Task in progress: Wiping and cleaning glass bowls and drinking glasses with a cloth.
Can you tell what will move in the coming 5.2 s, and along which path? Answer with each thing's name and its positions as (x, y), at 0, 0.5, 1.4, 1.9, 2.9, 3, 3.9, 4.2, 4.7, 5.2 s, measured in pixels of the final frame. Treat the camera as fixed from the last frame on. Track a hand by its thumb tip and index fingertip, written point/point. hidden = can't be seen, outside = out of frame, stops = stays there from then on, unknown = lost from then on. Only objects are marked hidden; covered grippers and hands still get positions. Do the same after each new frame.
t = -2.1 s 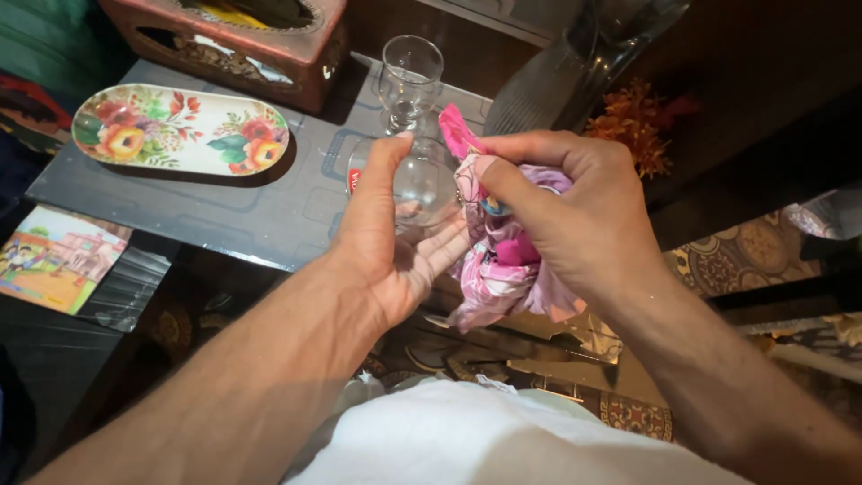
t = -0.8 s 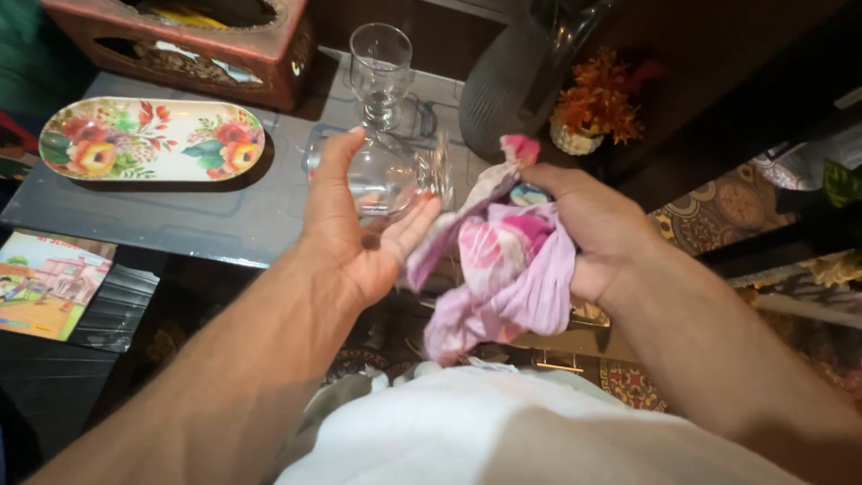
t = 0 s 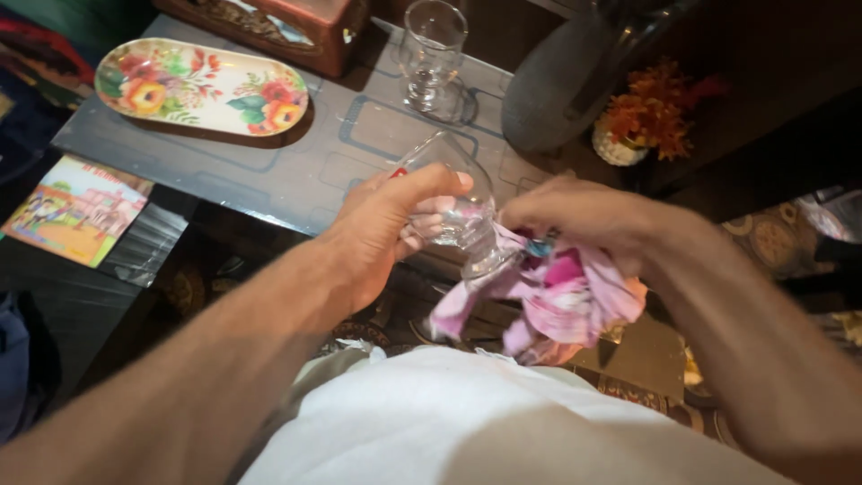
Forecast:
clear footed glass with red label: (447, 198) (381, 184) (385, 200) (398, 197) (432, 199) (438, 202) (445, 181) (425, 200) (426, 204) (437, 229)
pink patterned cloth: (552, 286) (511, 253) (482, 243) (474, 231) (547, 286) (543, 284) (532, 282) (463, 243) (467, 233) (472, 252)
left hand: (458, 180)/(445, 184) (378, 161)/(387, 166) (391, 179)/(351, 171) (427, 177)/(378, 203) (455, 181)/(411, 190) (462, 188)/(406, 188) (470, 187)/(431, 169) (438, 158)/(420, 199) (423, 140)/(426, 193) (451, 167)/(423, 227)
right hand: (507, 227)/(504, 248) (492, 167)/(478, 186) (443, 237)/(431, 193) (437, 250)/(458, 188) (490, 226)/(481, 219) (477, 259)/(481, 220) (485, 258)/(466, 241) (450, 262)/(468, 218) (469, 254)/(484, 215) (461, 287)/(474, 244)

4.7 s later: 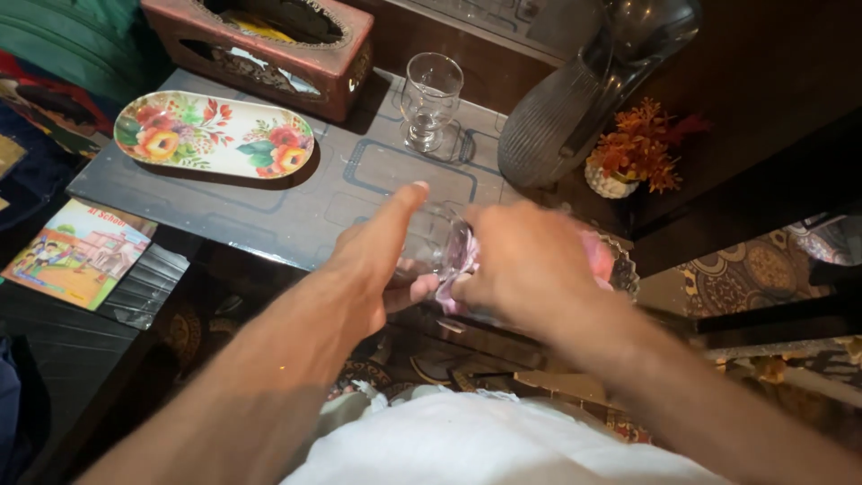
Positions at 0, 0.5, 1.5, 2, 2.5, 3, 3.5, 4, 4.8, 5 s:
clear footed glass with red label: (423, 242) (433, 267) (414, 214) (424, 202) (417, 220) (416, 221) (418, 218) (409, 226) (432, 203) (441, 205)
pink patterned cloth: (462, 269) (467, 288) (499, 308) (501, 239) (501, 270) (490, 287) (488, 315) (484, 351) (533, 287) (545, 275)
left hand: (420, 185)/(422, 233) (446, 209)/(420, 264) (417, 170)/(423, 210) (402, 160)/(436, 210) (380, 190)/(425, 229) (383, 188)/(420, 224) (411, 178)/(434, 220) (389, 182)/(425, 234) (404, 146)/(439, 196) (405, 147)/(450, 195)
right hand: (464, 290)/(477, 253) (457, 321)/(469, 281) (460, 235)/(445, 224) (487, 182)/(490, 169) (481, 225)/(481, 210) (462, 213)/(495, 198) (463, 212)/(435, 233) (423, 280)/(435, 294) (539, 190)/(534, 206) (560, 185)/(549, 196)

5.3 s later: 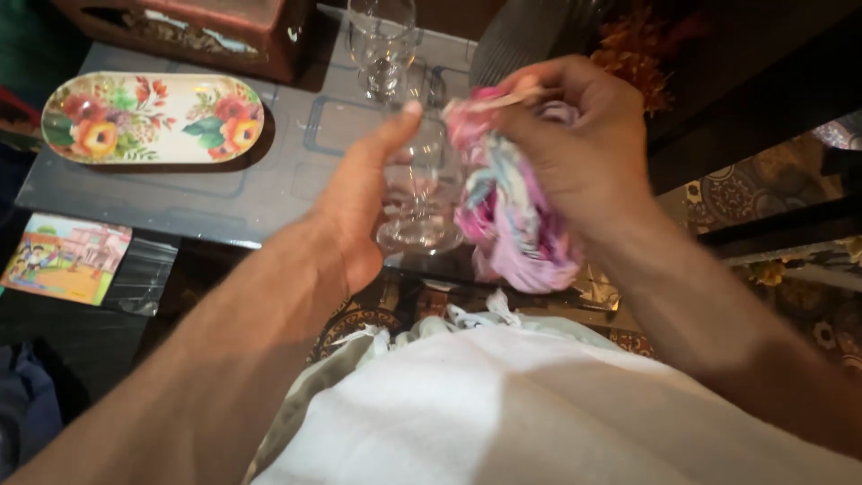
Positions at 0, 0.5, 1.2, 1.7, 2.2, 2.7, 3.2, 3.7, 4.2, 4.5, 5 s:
clear footed glass with red label: (419, 172) (419, 191) (394, 145) (376, 137) (396, 154) (428, 139) (418, 143) (417, 155) (380, 148) (391, 141) (411, 123)
pink patterned cloth: (509, 202) (509, 253) (479, 220) (464, 204) (475, 189) (479, 227) (487, 235) (489, 260) (504, 240) (505, 222) (491, 231)
left hand: (410, 106)/(429, 154) (375, 124)/(439, 149) (351, 94)/(401, 156) (343, 91)/(387, 154) (368, 109)/(400, 165) (443, 114)/(436, 120) (411, 91)/(422, 144) (408, 100)/(426, 145) (348, 95)/(384, 161) (340, 84)/(401, 141) (372, 53)/(453, 112)
right hand: (491, 116)/(510, 94) (465, 173)/(466, 180) (471, 137)/(476, 127) (448, 125)/(450, 121) (487, 75)/(452, 94) (482, 110)/(454, 129) (477, 103)/(470, 116) (481, 124)/(480, 137) (495, 146)/(489, 150) (498, 133)/(498, 128) (451, 151)/(457, 143)

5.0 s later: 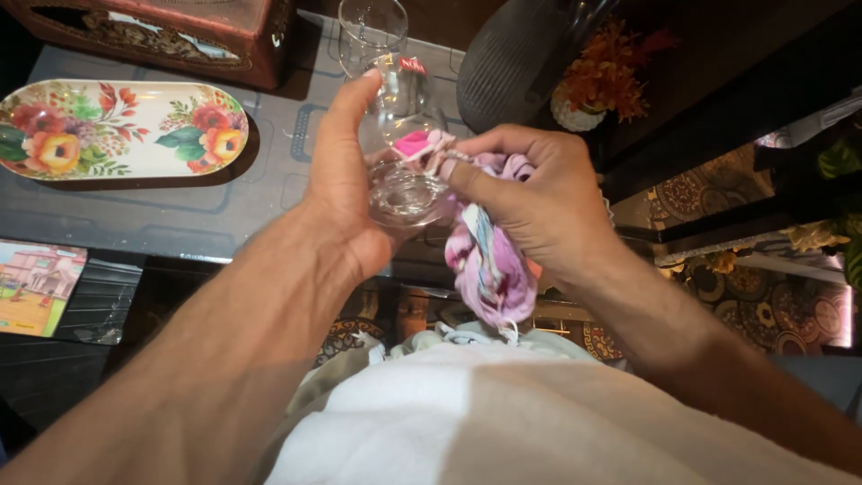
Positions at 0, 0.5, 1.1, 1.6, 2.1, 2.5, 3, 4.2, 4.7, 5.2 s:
clear footed glass with red label: (403, 141) (419, 178) (411, 205) (409, 190) (415, 202) (407, 190) (410, 168) (431, 183) (424, 147) (357, 139)
pink patterned cloth: (488, 249) (488, 194) (468, 210) (482, 236) (496, 235) (486, 240) (508, 246) (526, 280) (512, 245) (449, 212)
left hand: (365, 72)/(443, 131) (386, 117)/(412, 170) (370, 135)/(394, 178) (382, 121)/(412, 182) (412, 132)/(421, 191) (385, 126)/(438, 174) (369, 124)/(430, 158) (407, 126)/(439, 175) (399, 86)/(428, 143) (323, 93)/(364, 131)
right hand: (447, 171)/(450, 162) (460, 120)/(461, 105) (417, 152)/(417, 135) (456, 137)/(451, 133) (467, 159)/(467, 135) (446, 183)/(431, 162) (458, 200)/(437, 176) (479, 204)/(471, 206) (490, 154)/(480, 151) (413, 116)/(409, 117)

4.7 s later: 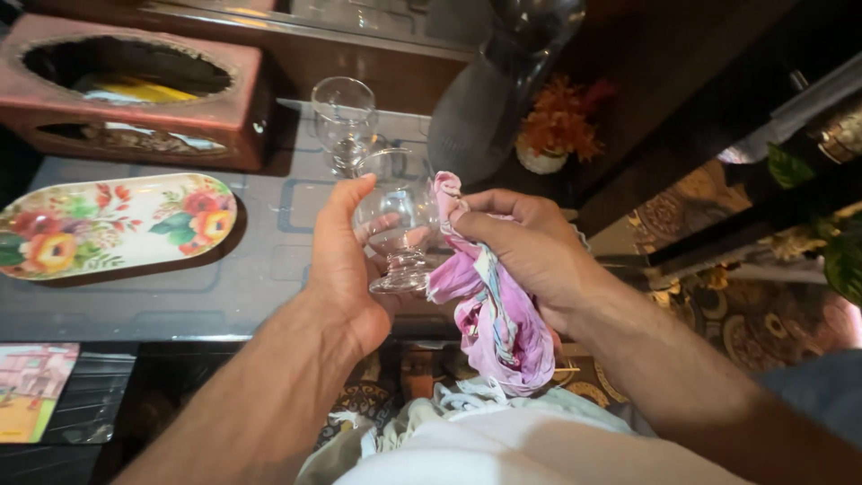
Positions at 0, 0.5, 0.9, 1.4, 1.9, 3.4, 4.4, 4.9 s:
clear footed glass with red label: (397, 218) (334, 220) (306, 245) (300, 233) (281, 250) (142, 227) (240, 219) (245, 213)
pink patterned cloth: (492, 299) (428, 275) (403, 285) (392, 273) (366, 281) (436, 165) (335, 310) (332, 288)
left hand: (366, 171)/(402, 213) (298, 188)/(342, 210) (247, 203)/(316, 237) (224, 206)/(331, 214) (215, 212)/(303, 241) (9, 215)/(162, 211) (148, 221)/(280, 180) (153, 202)/(290, 195)
right hand: (457, 218)/(449, 215) (383, 194)/(380, 194) (340, 217)/(335, 212) (336, 195)/(331, 183) (295, 208)/(288, 202) (357, 138)/(348, 128) (294, 225)/(265, 202) (295, 236)/(247, 193)

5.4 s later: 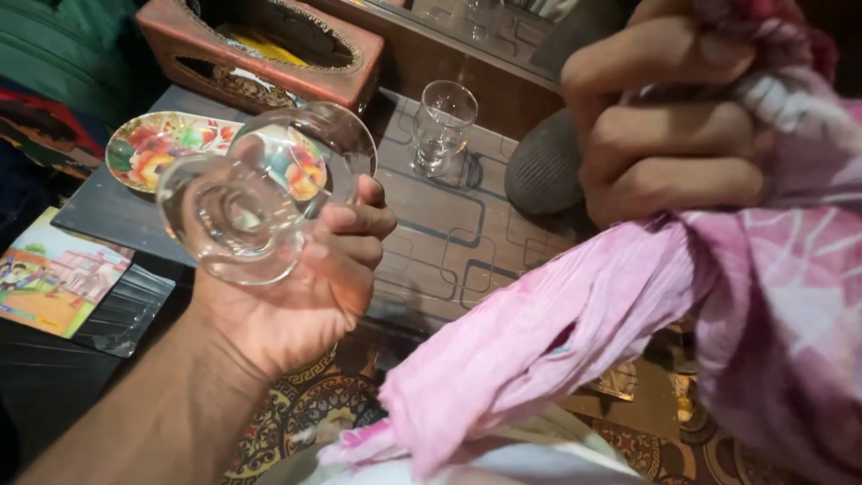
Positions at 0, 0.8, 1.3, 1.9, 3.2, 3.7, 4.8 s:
clear footed glass with red label: (272, 186) (348, 169) (348, 176) (389, 197) (373, 221) (393, 250) (406, 257)
pink patterned cloth: (687, 290) (570, 192) (604, 187) (472, 269) (456, 299) (385, 201) (544, 345)
left hand: (243, 135)/(353, 190) (298, 122)/(367, 193) (305, 131)/(357, 198) (346, 166)/(405, 200) (351, 185)/(354, 194) (391, 202)/(354, 243) (440, 280)/(388, 225)
right hand: (519, 127)/(507, 95) (660, 46)/(640, 54) (724, 55)/(711, 52) (472, 160)/(454, 158) (459, 148)/(412, 198) (441, 242)/(390, 201) (466, 331)/(444, 314)

